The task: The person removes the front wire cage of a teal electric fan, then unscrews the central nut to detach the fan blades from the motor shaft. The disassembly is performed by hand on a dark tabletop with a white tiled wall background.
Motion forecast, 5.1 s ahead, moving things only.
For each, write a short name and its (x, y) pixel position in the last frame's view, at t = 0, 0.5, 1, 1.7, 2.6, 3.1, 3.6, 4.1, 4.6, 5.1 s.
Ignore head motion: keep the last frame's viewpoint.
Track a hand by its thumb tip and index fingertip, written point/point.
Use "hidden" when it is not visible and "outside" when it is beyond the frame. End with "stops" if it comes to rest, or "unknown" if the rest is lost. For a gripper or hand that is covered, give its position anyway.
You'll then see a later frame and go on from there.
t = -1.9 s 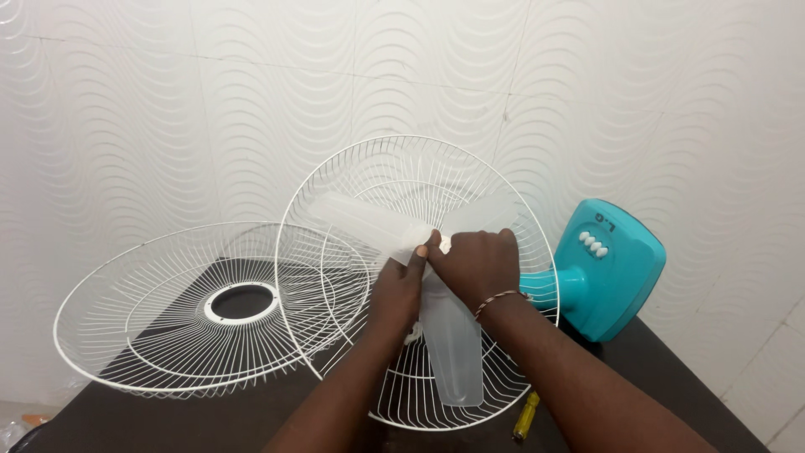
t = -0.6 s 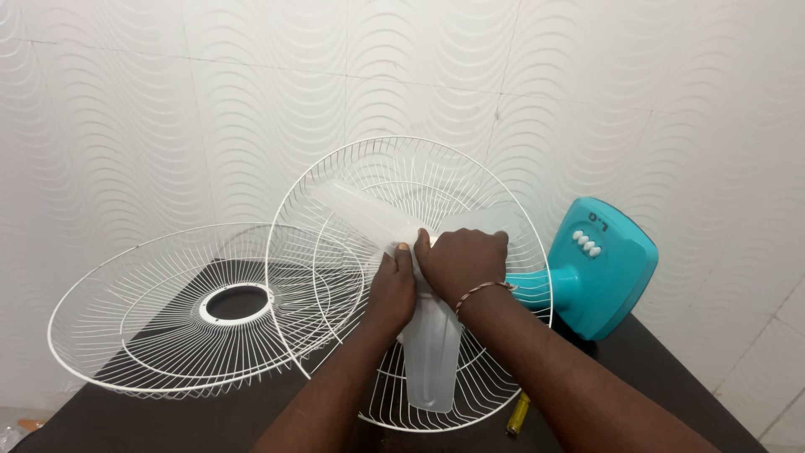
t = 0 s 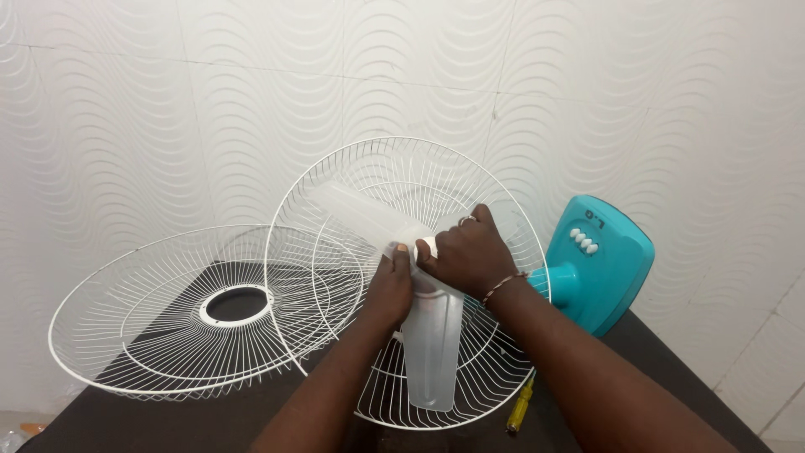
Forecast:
translucent three-blade fan propeller: (420, 252) (420, 247) (424, 250) (422, 253) (426, 251) (430, 254) (432, 255) (435, 260) stops
white round blade cap nut: (428, 247) (427, 239) (431, 246) (428, 248) (431, 247) (436, 250) (440, 252) stops
left hand: (401, 245)/(401, 244) (400, 248)/(404, 252) (404, 247)/(401, 246) (405, 250)/(403, 251) (415, 254)/(384, 284) (426, 269)/(439, 233) (435, 271)/(436, 245) (443, 264)/(439, 243) stops
right hand: (420, 246)/(457, 261) (418, 239)/(450, 272) (412, 244)/(453, 265) (428, 250)/(426, 248) (426, 268)/(454, 247) (419, 301)/(435, 222) (418, 295)/(441, 225) (421, 291)/(446, 232) (424, 285)/(452, 236) (422, 289)/(453, 238)

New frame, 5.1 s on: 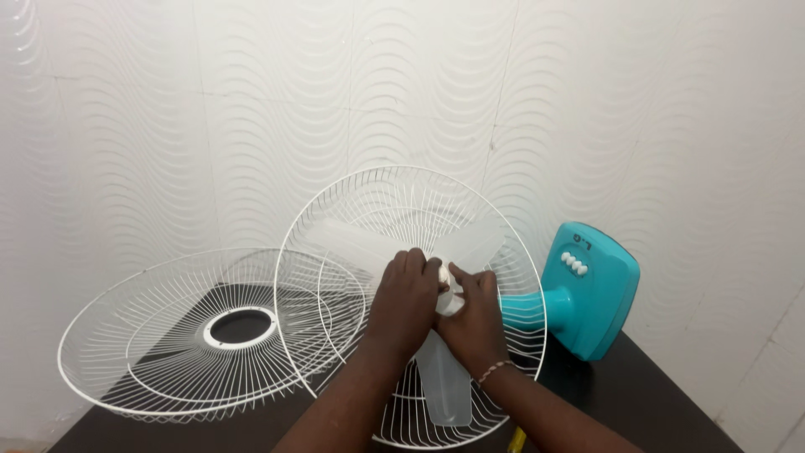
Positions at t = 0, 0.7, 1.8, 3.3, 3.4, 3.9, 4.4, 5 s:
translucent three-blade fan propeller: (439, 282) (428, 278) stops
white round blade cap nut: (444, 274) (431, 270) (431, 270) hidden hidden (427, 273) (430, 262) (425, 272)
left hand: (443, 286)/(435, 272) (422, 321)/(426, 278) (397, 295)/(394, 304) (407, 275)/(415, 284) stops
right hand: (422, 311)/(452, 262) (423, 316)/(451, 258) (426, 313)/(438, 276) (427, 251)/(445, 285) (422, 251)/(447, 284) (423, 286)/(442, 266) (418, 259)/(449, 288) (435, 286)/(429, 256)

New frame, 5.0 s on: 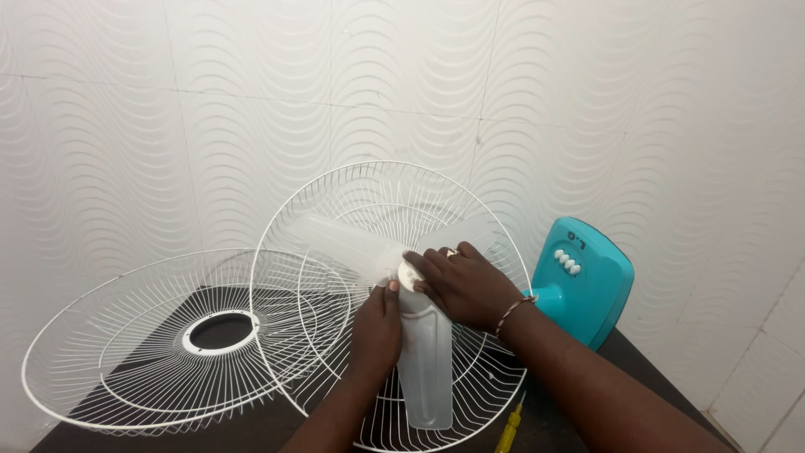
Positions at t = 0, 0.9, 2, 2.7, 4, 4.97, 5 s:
white round blade cap nut: (410, 273) (414, 275) (419, 271) (421, 271) (446, 330) (542, 348) (539, 351)
left hand: (392, 282)/(400, 289) (395, 285)/(401, 299) (397, 291)/(396, 307) (425, 304)/(401, 261) (440, 331)/(426, 321) (385, 318)/(370, 306) (385, 318)/(370, 307)
right hand: (420, 288)/(413, 256) (421, 299)/(414, 263) (418, 312)/(438, 274) (429, 310)/(446, 285) (448, 343)/(451, 317) (547, 343)/(551, 375) (544, 346)/(550, 378)

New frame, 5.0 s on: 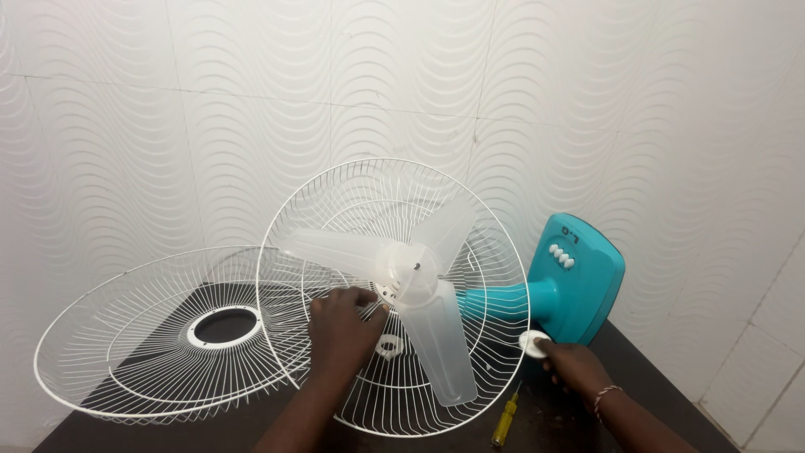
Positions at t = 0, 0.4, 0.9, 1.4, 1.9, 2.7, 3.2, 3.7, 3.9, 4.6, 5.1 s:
translucent three-blade fan propeller: (411, 271) (411, 271) (411, 271) (411, 271) (413, 271) (411, 271) (412, 270) (415, 267) (419, 258) (276, 210) (153, 228)
white round blade cap nut: (535, 344) (524, 359) (532, 359) stops
left hand: (385, 312)/(370, 302) (382, 312)/(374, 308) (382, 311)/(374, 306) (373, 289)/(359, 285) (391, 282)/(388, 283) (395, 272)/(389, 280) (392, 270)/(388, 279) (387, 264)/(394, 281) (390, 257)/(398, 270) (230, 212)/(248, 226) (131, 248)/(128, 248)
right hand: (540, 338)/(546, 370) (520, 351)/(549, 387) (528, 321)/(545, 341) (461, 291)/(474, 276) (427, 255)/(424, 279) (419, 267)/(426, 290) (418, 266)/(432, 291) (427, 264)/(434, 287) (433, 253)/(440, 277) (403, 281)/(421, 265) (400, 293)/(418, 262)

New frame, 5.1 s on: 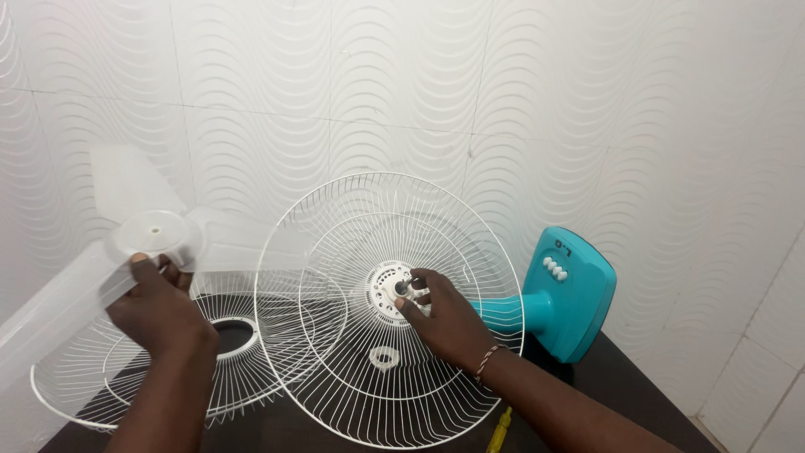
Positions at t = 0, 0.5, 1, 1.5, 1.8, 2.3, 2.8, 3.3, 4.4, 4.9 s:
translucent three-blade fan propeller: (156, 239) (104, 274) (205, 314) (246, 328) (253, 328) (252, 336) stops
left hand: (133, 258)/(130, 258) (78, 306)/(100, 306) (187, 318)/(196, 321) (251, 319)/(264, 345) (263, 325)/(252, 366) (332, 268)/(321, 243) (400, 354)/(399, 290) (402, 353)/(396, 302) (414, 397)/(403, 315) (421, 407)/(408, 321)
right hand: (397, 303)/(415, 273) (397, 306)/(416, 275) (397, 304)/(415, 276) (400, 303)/(416, 278) (405, 303)/(416, 279) (407, 301)/(416, 276) (400, 327)/(403, 277) (397, 343)/(398, 299) (408, 389)/(413, 328) (416, 399)/(419, 335)

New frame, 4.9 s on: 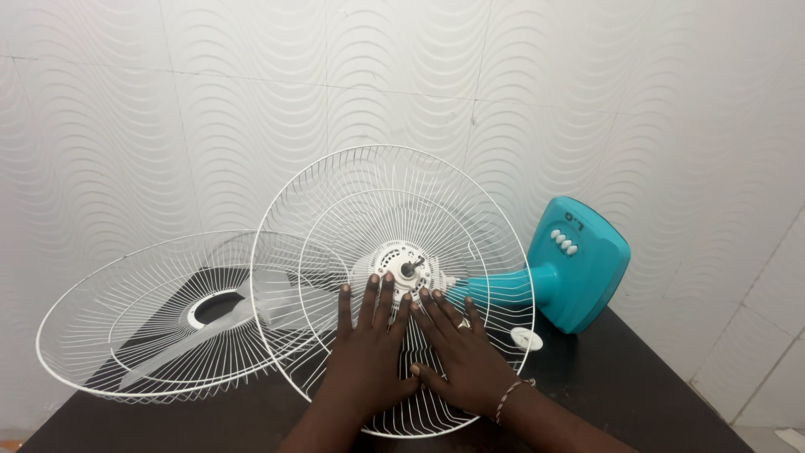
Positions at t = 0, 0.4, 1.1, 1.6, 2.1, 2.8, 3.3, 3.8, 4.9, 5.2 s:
left hand: (419, 376)/(406, 292) (423, 383)/(407, 298) (407, 272)/(394, 225) (402, 291)/(411, 256) (407, 295)/(410, 252) (398, 305)/(391, 270) (398, 305)/(388, 273) (395, 299)/(384, 273) (389, 279)/(384, 274) (389, 280)/(385, 276)
right hand: (414, 368)/(418, 306) (417, 372)/(418, 310) (415, 375)/(417, 312) (420, 366)/(415, 312) (397, 289)/(411, 254) (408, 296)/(412, 258) (409, 295)/(419, 262) (411, 296)/(418, 260) stops

